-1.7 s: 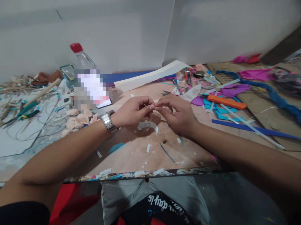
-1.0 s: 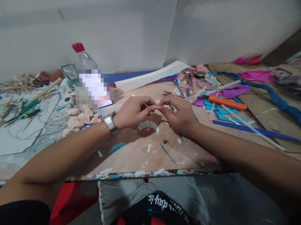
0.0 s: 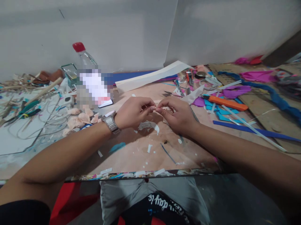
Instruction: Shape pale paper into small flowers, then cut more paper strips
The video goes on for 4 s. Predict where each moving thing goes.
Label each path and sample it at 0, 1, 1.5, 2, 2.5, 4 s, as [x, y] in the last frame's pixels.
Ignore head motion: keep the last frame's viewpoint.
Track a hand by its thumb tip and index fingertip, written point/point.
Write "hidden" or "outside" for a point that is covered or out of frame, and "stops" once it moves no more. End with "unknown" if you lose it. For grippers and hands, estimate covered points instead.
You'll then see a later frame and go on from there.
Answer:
left hand: [155, 108]/[154, 111] [159, 108]/[160, 109] [156, 105]/[155, 104] [157, 106]/[156, 107] stops

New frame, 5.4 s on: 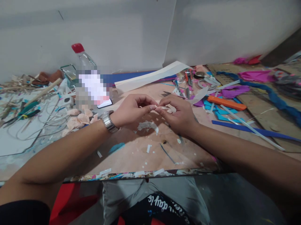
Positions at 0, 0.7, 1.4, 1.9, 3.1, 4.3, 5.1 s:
left hand: [158, 107]/[157, 107] [154, 103]/[154, 103] [159, 108]/[157, 108] [158, 109]/[155, 108] [158, 106]/[159, 106] [158, 108]/[157, 106] [157, 106]/[154, 101]
right hand: [156, 109]/[160, 109] [158, 109]/[159, 103] [158, 108]/[161, 108] [157, 108]/[159, 106] [157, 107]/[161, 109] [156, 108]/[161, 109] [155, 109]/[154, 107]

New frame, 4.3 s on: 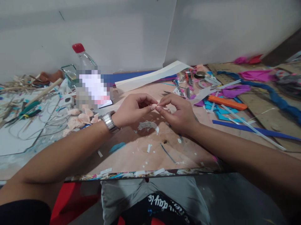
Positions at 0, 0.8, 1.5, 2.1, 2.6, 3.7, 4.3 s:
left hand: [159, 108]/[158, 105] [157, 106]/[154, 101] [161, 110]/[157, 109] [157, 106]/[153, 105] [161, 111]/[154, 108] [159, 108]/[160, 109] [159, 108]/[157, 112]
right hand: [157, 108]/[161, 109] [155, 109]/[154, 107] [154, 112]/[159, 111] [154, 110]/[155, 108] [155, 111]/[158, 111] stops

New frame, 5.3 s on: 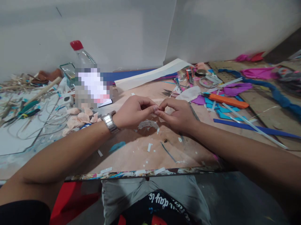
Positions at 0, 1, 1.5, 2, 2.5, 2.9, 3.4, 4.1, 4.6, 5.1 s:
left hand: [159, 108]/[158, 111] [158, 109]/[155, 116] [159, 109]/[155, 116] [160, 113]/[154, 120] [160, 113]/[153, 120] [161, 114]/[154, 121] [160, 115]/[155, 121] [159, 114]/[154, 120] [158, 113]/[154, 120] [154, 110]/[158, 103]
right hand: [154, 111]/[160, 114] [152, 114]/[160, 117] [152, 114]/[161, 117] [154, 117]/[162, 120] [155, 117]/[162, 120] [155, 118]/[163, 121] [155, 119]/[162, 121] [155, 116]/[162, 119] [155, 114]/[162, 117] [153, 113]/[156, 112]

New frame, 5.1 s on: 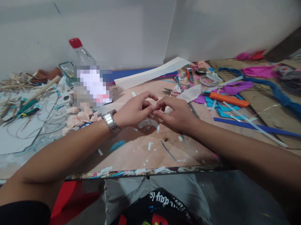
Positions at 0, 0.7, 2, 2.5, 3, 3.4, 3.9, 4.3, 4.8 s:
left hand: [155, 109]/[159, 102] [157, 103]/[159, 104] [156, 107]/[160, 105] [157, 109]/[161, 105] [155, 106]/[160, 102] [159, 106]/[159, 102] stops

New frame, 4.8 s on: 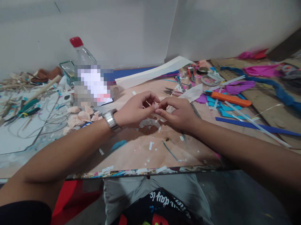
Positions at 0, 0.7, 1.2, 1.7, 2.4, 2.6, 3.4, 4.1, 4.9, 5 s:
pale crepe paper strip with a twisted flower bud: [157, 107] [157, 108] [158, 110] [157, 110] [158, 110] [158, 110] [158, 110] [158, 115] [158, 118] [158, 118]
left hand: [160, 105]/[159, 104] [159, 107]/[159, 105] [158, 108]/[158, 107] [156, 110]/[158, 109] [158, 111]/[157, 109] [159, 111]/[158, 108] [161, 110]/[159, 109] [161, 114]/[156, 112] [161, 115]/[157, 115] [161, 115]/[157, 115]
right hand: [154, 111]/[157, 110] [154, 111]/[156, 111] [155, 113]/[157, 114] [154, 114]/[159, 116] [153, 114]/[160, 116] [154, 113]/[159, 115] [153, 114]/[160, 115] [153, 118]/[161, 119] stops

